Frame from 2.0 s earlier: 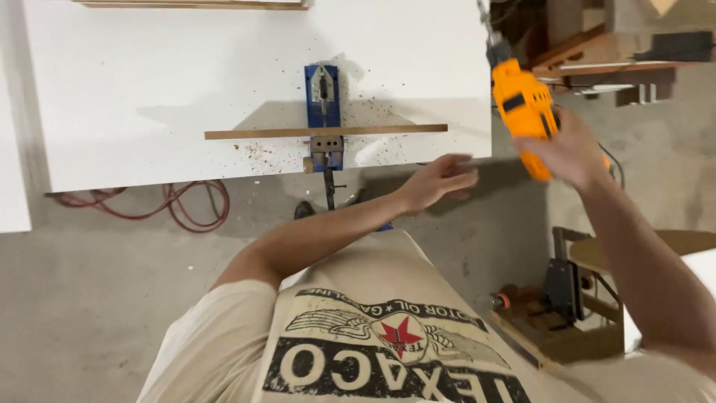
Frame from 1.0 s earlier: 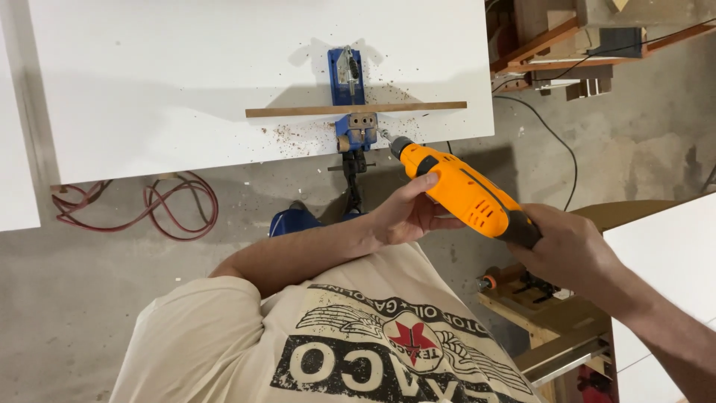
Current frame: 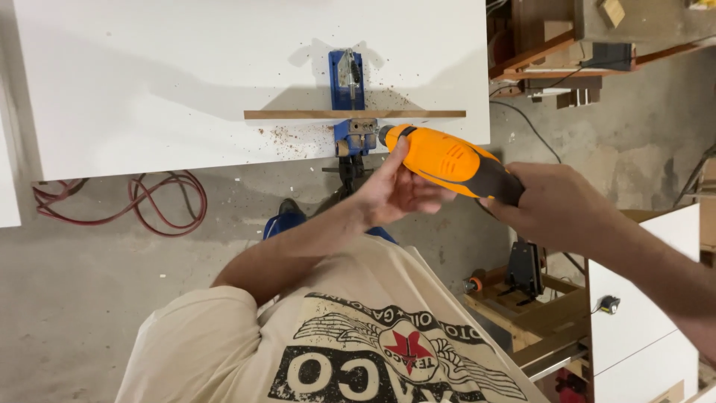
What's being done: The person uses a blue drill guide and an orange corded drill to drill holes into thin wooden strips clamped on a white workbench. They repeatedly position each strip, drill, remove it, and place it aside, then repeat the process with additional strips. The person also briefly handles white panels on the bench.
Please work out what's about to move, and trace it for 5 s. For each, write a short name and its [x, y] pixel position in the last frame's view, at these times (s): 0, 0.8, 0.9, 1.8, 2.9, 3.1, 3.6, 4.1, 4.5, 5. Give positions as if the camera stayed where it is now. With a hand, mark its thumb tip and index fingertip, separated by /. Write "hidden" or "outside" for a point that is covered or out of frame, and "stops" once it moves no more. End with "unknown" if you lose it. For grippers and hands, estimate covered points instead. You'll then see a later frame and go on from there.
orange corded drill: [445, 163] [449, 162] [446, 163] [434, 160] [537, 129] [553, 76] [460, 12] [453, 12] [462, 35] [462, 35]
left hand: [404, 141]/[451, 158] [372, 110]/[351, 114] [369, 109]/[362, 117] [373, 111]/[365, 121] [577, 122]/[556, 111] [575, 95]/[538, 80] [323, 96]/[316, 95] [347, 112]/[344, 114] [354, 114]/[352, 113] [345, 113]/[346, 115]
right hand: [495, 202]/[520, 207] [486, 199]/[502, 204] [483, 205]/[500, 204] [469, 194]/[483, 194] [541, 185]/[575, 123] [538, 105]/[561, 72] [446, 33]/[465, 7] [418, 34]/outside [361, 91]/[354, 65] [396, 128]/[369, 103]

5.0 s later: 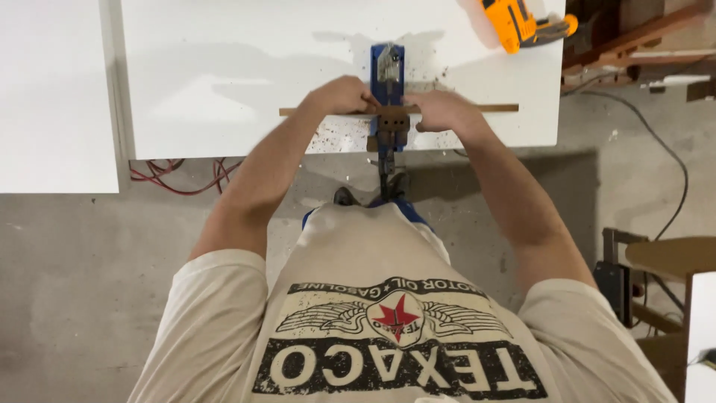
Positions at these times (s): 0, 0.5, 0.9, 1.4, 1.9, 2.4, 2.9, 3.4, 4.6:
orange corded drill: [514, 19] [514, 19] [514, 19] [514, 19] [514, 19] [514, 19] [514, 19] [514, 19] [595, 246]
narrow white-faced wooden strip: [398, 110] [419, 112] [450, 112] [467, 112] [470, 111] [474, 113] [477, 113] [479, 114] [469, 116]
left hand: [371, 113]/[374, 114] [371, 118]/[368, 115] [374, 113]/[374, 112] [394, 113]/[392, 113] [395, 111]/[395, 109] [403, 116]/[401, 112] [400, 113]/[402, 112] [401, 112]/[394, 113] [595, 239]/[603, 231]
right hand: [422, 129]/[396, 103] [429, 121]/[419, 115] [467, 118]/[455, 115] [483, 118]/[470, 113] [482, 119]/[474, 112] [489, 120]/[478, 112] [390, 61]/[384, 59] [437, 30]/[442, 15] [580, 270]/[591, 237]

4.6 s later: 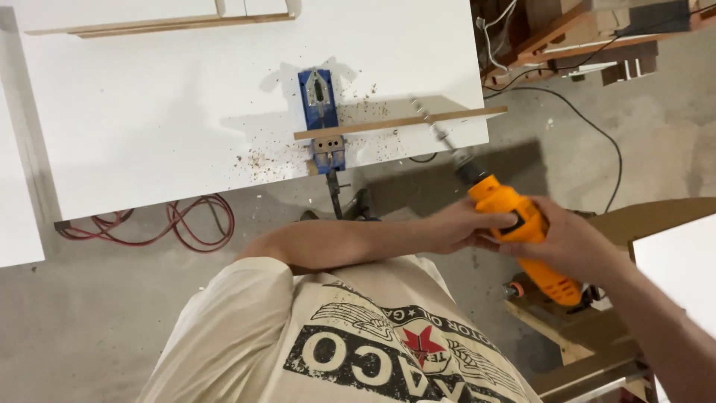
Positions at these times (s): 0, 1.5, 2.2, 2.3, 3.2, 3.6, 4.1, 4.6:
orange corded drill: [519, 228] [378, 189] [360, 185] [365, 183] [360, 174] [357, 171] [458, 213] [498, 181]
left hand: [510, 222]/[521, 214] [331, 120]/[308, 134] [336, 131]/[329, 134] [337, 130]/[330, 138] [339, 134]/[334, 139] [339, 131]/[332, 136] [312, 111]/[312, 139] [511, 175]/[516, 159]
right hand: [506, 253]/[513, 220] [437, 232]/[456, 229] [409, 224]/[427, 230] [411, 225]/[423, 218] [404, 222]/[420, 218] [407, 221]/[418, 216] [510, 279]/[520, 250] [500, 236]/[535, 171]

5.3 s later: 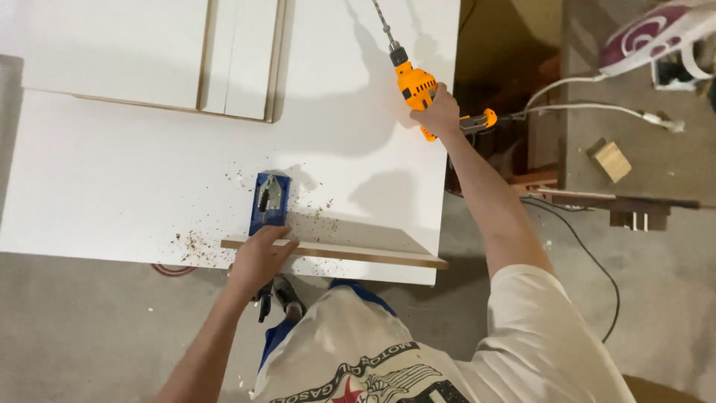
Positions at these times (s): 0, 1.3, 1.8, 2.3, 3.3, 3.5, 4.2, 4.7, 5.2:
orange corded drill: [423, 98] [411, 66] stops
narrow white-faced wooden strip: [333, 252] [338, 250] [350, 247] [377, 337] outside [367, 379] [86, 395] [140, 171] [225, 8]
drill guide toggle clamp lever: [264, 198] [263, 181] stops
left hand: [295, 244]/[290, 230] [260, 265]/[270, 243] [266, 259]/[280, 231] [337, 361]/[358, 349] outside/[340, 399] outside/[304, 390] outside [79, 343]/[87, 346] [36, 182]/[39, 179]
right hand: [411, 113]/[436, 89] [250, 182]/[279, 187] [353, 260]/[360, 253] [397, 342]/[406, 325] outside outside outside [166, 202]/[190, 184] [243, 54]/[264, 46]

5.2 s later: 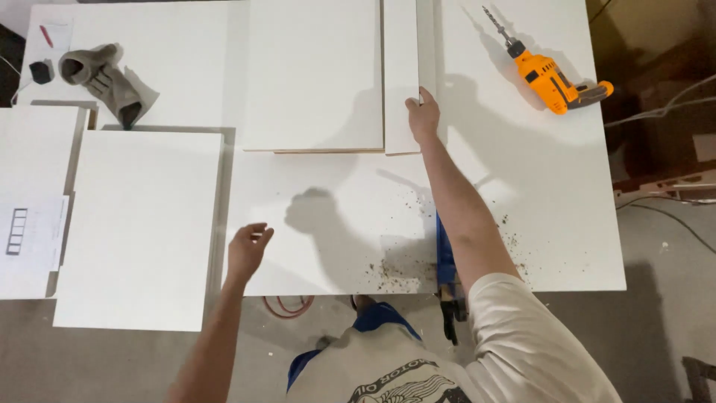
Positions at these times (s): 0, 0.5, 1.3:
narrow white-faced wooden strip: [402, 62] [387, 58] [381, 70]
left hand: [273, 230]/[265, 227] [248, 148]/[233, 142] [257, 170]/[243, 158]
right hand: [409, 98]/[422, 89] [394, 97]/[406, 87] [344, 121]/[348, 129]

